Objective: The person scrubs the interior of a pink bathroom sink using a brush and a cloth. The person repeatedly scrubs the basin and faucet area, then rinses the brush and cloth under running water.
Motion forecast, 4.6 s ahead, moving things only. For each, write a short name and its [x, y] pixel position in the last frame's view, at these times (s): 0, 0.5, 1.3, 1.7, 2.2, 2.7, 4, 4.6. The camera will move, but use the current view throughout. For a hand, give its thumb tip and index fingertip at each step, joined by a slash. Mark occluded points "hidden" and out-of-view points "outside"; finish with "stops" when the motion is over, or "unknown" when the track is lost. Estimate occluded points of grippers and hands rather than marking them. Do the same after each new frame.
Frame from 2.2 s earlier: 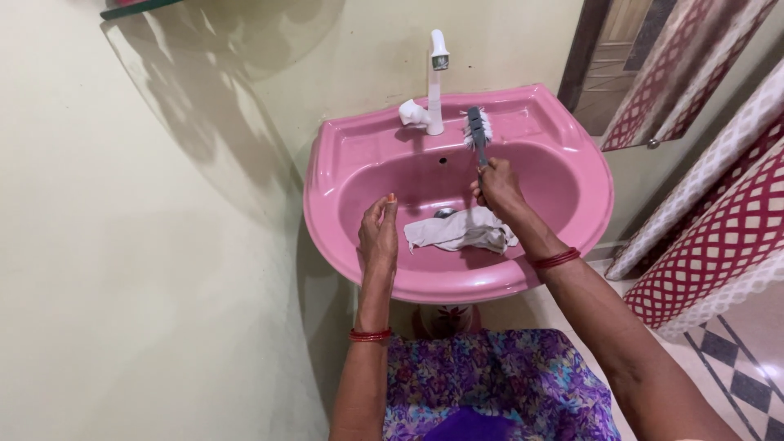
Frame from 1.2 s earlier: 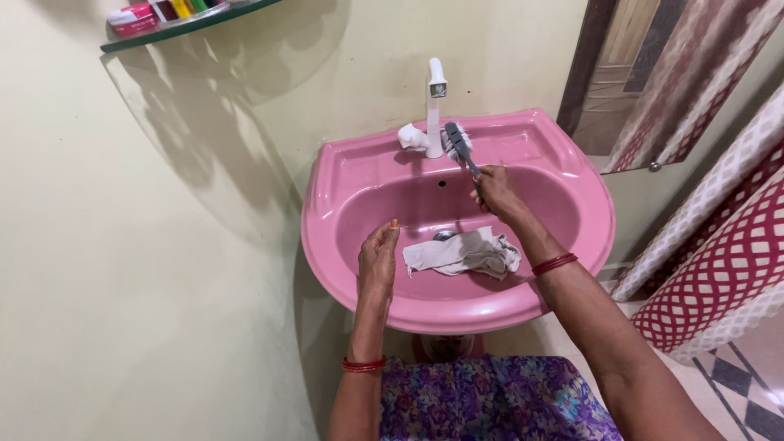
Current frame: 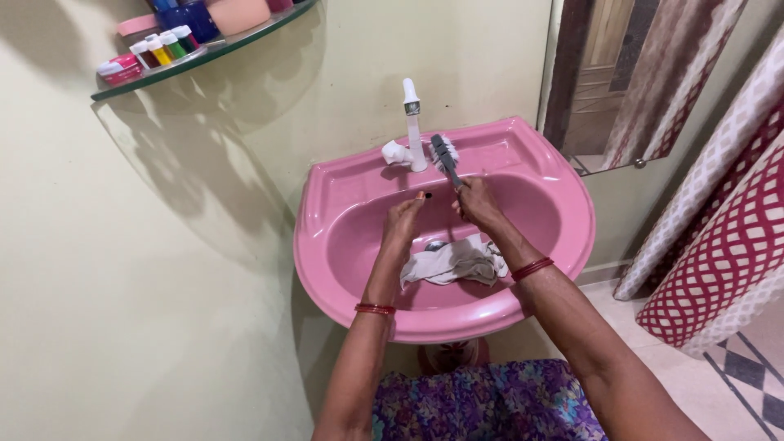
grey scrub brush with white bristles: [451, 170] [474, 164] [472, 163] [472, 165] [459, 166] [459, 160] [474, 149] [477, 150]
left hand: [421, 200]/[419, 205] [451, 232]/[433, 219] [448, 234]/[434, 230] [448, 219]/[440, 206] [450, 225]/[437, 210] [448, 227]/[436, 214] [500, 373]/[519, 365] [521, 335]/[506, 312]
right hand: [461, 184]/[454, 192] [478, 179]/[471, 185] [474, 176]/[468, 181] [473, 180]/[466, 184] [468, 182]/[460, 184] [468, 178]/[460, 179] [476, 168]/[470, 175] [479, 166]/[471, 170]

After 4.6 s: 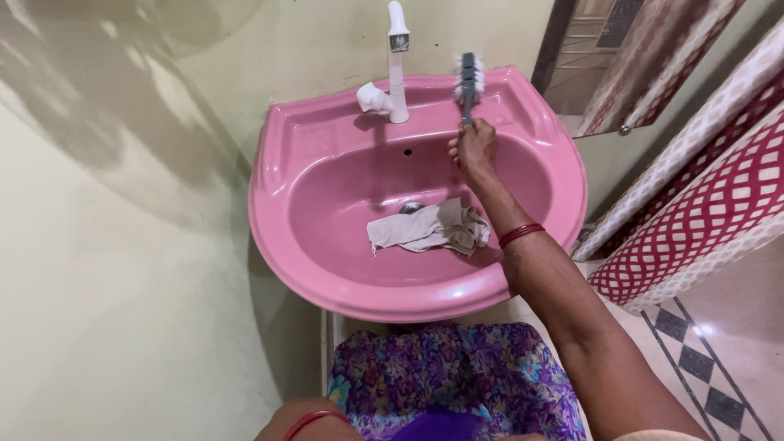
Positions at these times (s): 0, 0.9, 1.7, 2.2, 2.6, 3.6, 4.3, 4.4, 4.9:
grey scrub brush with white bristles: [467, 105] [447, 111] [485, 107] [450, 108] [446, 114] [498, 106] [437, 115] [449, 111] [453, 115]
left hand: [520, 337]/[503, 308] [431, 167]/[429, 155] [441, 185]/[433, 181] [441, 188]/[433, 181] [440, 187]/[433, 184] [444, 190]/[435, 186] [441, 191]/[433, 186] [440, 189]/[432, 186] [443, 164]/[453, 166]
right hand: [468, 125]/[459, 129] [454, 136]/[446, 141] [483, 122]/[476, 125] [462, 130]/[451, 131] [460, 136]/[449, 137] [494, 123]/[485, 130] [453, 136]/[443, 140] stops

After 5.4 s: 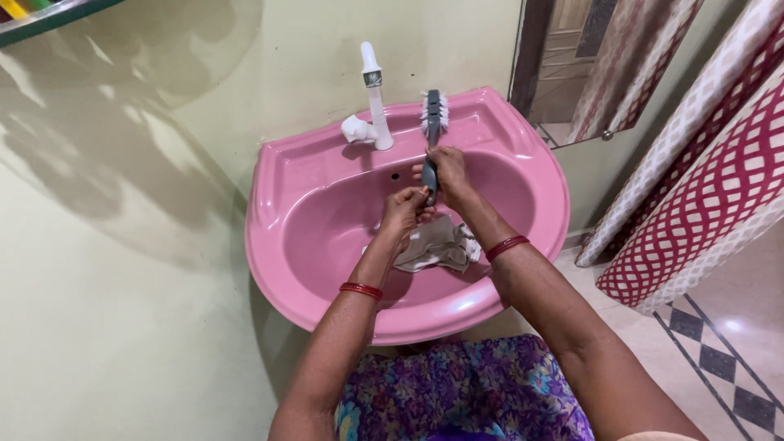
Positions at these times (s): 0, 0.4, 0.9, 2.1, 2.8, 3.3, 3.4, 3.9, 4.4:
grey scrub brush with white bristles: [432, 141] [421, 148] [426, 150] [402, 158] [393, 169] [432, 164] [422, 168] [418, 172] [380, 195]
left hand: [425, 188]/[430, 195] [420, 185]/[434, 198] [420, 182]/[434, 194] [402, 184]/[418, 194] [389, 195]/[402, 211] [426, 190]/[437, 206] [415, 196]/[428, 212] [412, 195]/[424, 212] [373, 220]/[388, 229]
right hand: [432, 150]/[426, 157] [422, 162]/[415, 165] [427, 163]/[420, 166] [405, 172]/[400, 180] [390, 178]/[397, 197] [428, 169]/[422, 177] [418, 176]/[414, 186] [417, 175]/[411, 182] [382, 194]/[384, 211]

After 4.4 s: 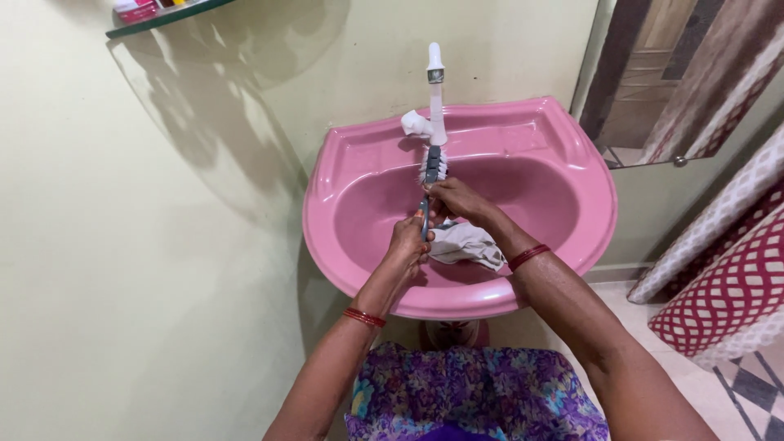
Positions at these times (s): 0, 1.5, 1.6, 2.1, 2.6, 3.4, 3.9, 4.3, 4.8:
grey scrub brush with white bristles: [429, 189] [382, 187] [377, 190] [405, 188] [471, 172] [483, 155] [455, 165] [440, 169] [410, 170]
left hand: [420, 211]/[433, 222] [384, 208]/[400, 217] [381, 210]/[397, 220] [407, 211]/[421, 221] [460, 199]/[467, 208] [467, 172]/[477, 188] [449, 184]/[464, 198] [442, 190]/[458, 200] [416, 187]/[438, 187]
right hand: [431, 188]/[430, 204] [419, 196]/[423, 197] [419, 196]/[421, 195] [424, 214]/[395, 185] [454, 148]/[455, 148] [468, 159]/[463, 163] [461, 169]/[450, 171] [446, 173]/[436, 180] [432, 180]/[425, 185]

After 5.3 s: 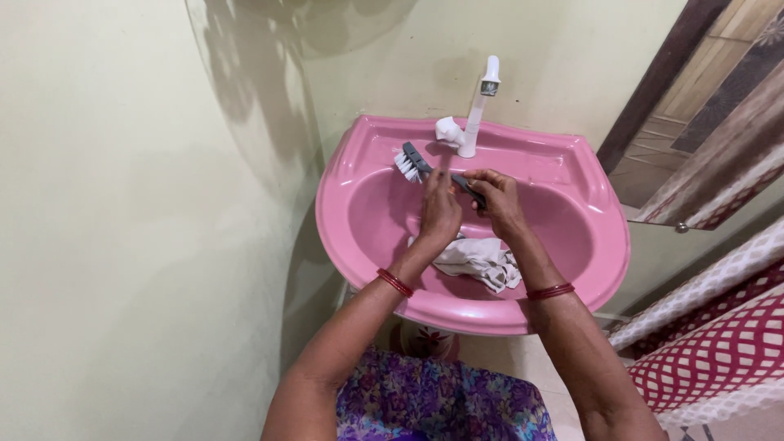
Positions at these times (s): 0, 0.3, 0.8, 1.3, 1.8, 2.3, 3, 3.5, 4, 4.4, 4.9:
grey scrub brush with white bristles: [441, 174] [448, 168] [436, 154] [431, 148] [425, 155] [420, 152] [403, 141] [398, 146] stops
left hand: [449, 196]/[440, 168] [453, 193]/[459, 161] [439, 181]/[441, 142] [433, 179]/[440, 143] [434, 174]/[433, 143] [429, 169]/[423, 142] [441, 152]/[417, 126] [433, 150]/[410, 132] [436, 152]/[411, 135] stops
right hand: [473, 182]/[465, 177] [474, 177]/[466, 174] [453, 155]/[446, 154] [453, 153]/[447, 150] [451, 158]/[444, 155] [451, 156]/[443, 154] [426, 142]/[425, 143] [432, 132]/[417, 137] [428, 137]/[419, 136] [429, 148]/[419, 141] [423, 146]/[419, 142]

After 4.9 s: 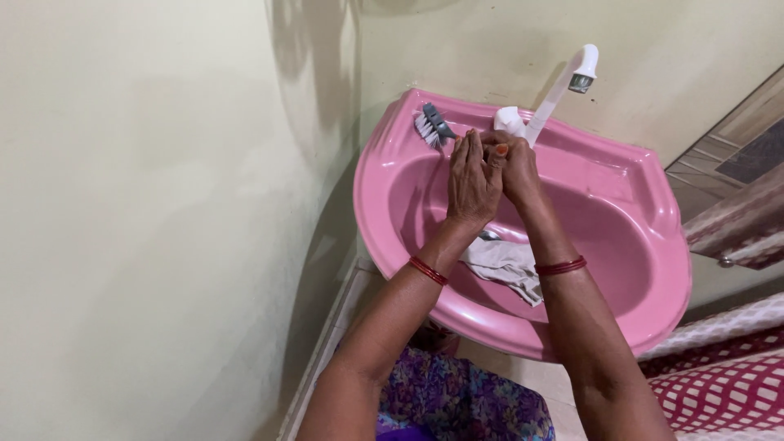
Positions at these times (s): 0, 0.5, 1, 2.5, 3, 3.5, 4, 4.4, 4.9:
grey scrub brush with white bristles: [458, 138] [471, 137] [472, 139] [488, 142] [486, 147] [482, 147] [490, 143] [490, 142] [483, 156]
left hand: [503, 154]/[471, 132] [503, 156]/[474, 136] [505, 157]/[475, 134] [502, 178]/[479, 143] [502, 181]/[479, 143] [504, 180]/[479, 143] [501, 183]/[479, 145] [497, 183]/[481, 144] [496, 176]/[488, 143]
right hand: [485, 141]/[480, 136] [497, 141]/[491, 138] [494, 145]/[490, 137] [504, 141]/[503, 144] [502, 146]/[500, 149] [503, 147]/[500, 149] [505, 145]/[506, 149] [508, 144]/[507, 149] [503, 151]/[503, 158]

